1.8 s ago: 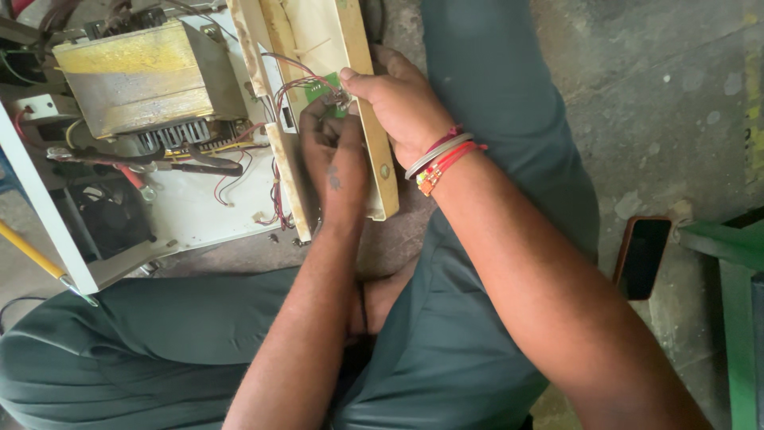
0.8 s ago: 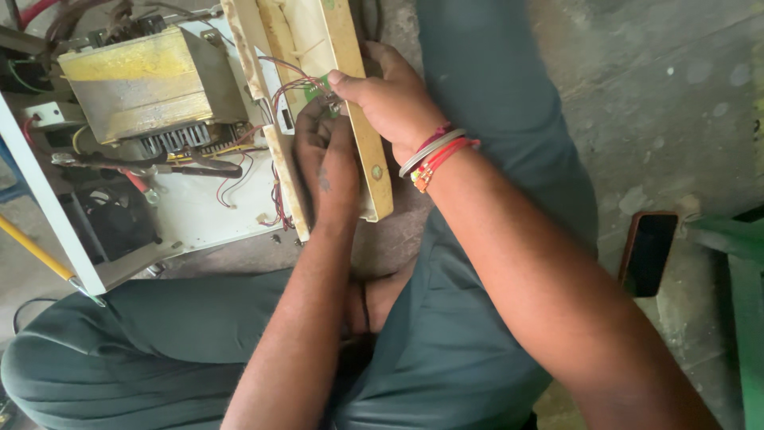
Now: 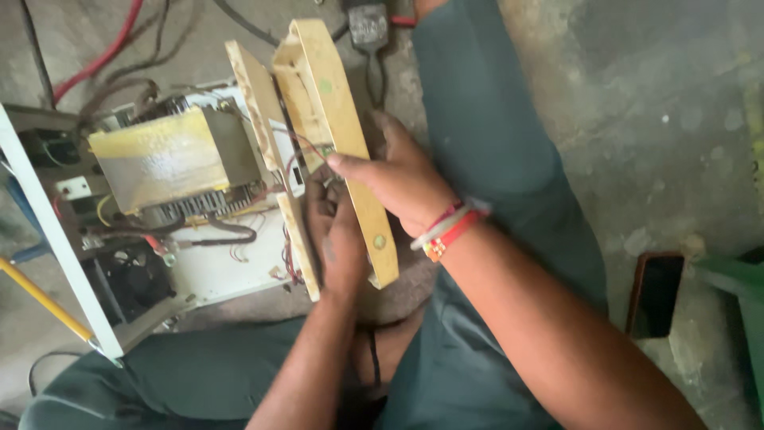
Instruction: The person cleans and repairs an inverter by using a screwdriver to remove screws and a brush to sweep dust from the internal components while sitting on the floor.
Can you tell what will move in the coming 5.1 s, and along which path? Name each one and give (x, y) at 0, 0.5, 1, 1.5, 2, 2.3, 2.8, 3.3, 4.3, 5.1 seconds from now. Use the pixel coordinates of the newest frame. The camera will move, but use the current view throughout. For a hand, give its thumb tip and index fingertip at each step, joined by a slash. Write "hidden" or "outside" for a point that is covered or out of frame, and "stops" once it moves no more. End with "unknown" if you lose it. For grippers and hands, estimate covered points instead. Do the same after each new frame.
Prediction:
cream plastic inverter front panel: (335, 149) (326, 143) (327, 125) (322, 120) (321, 123) (320, 124) (324, 120) stops
left hand: (350, 183)/(340, 163) (340, 175)/(333, 154) (321, 162)/(323, 142) (311, 161)/(315, 136) (313, 163)/(317, 136) (310, 163)/(316, 135) (314, 161)/(319, 136) (318, 157)/(326, 140) (333, 162)/(338, 158) (331, 161)/(339, 160)
right hand: (336, 158)/(353, 114) (316, 182)/(329, 113) (338, 170)/(348, 130) (337, 169)/(347, 143) (333, 168)/(345, 138) (330, 169)/(342, 136) (334, 167)/(349, 126) (332, 166)/(347, 131) (325, 166)/(337, 136) (334, 164)/(346, 123)

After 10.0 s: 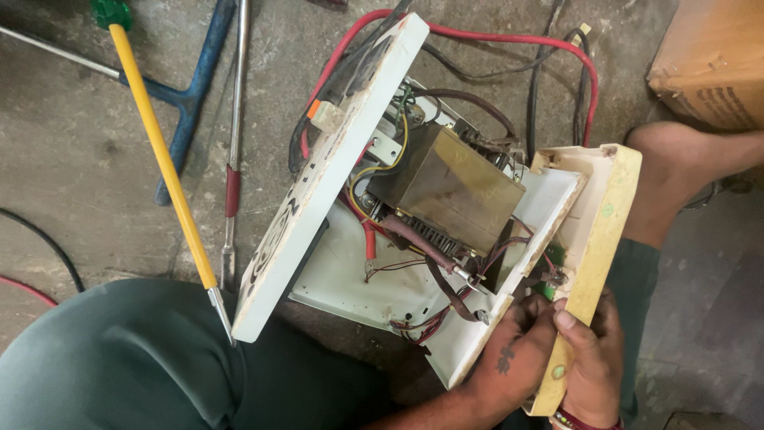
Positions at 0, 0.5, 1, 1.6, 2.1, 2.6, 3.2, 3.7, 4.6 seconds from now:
right hand: (565, 315)/(571, 291) (569, 313)/(571, 287) (569, 313)/(569, 274) stops

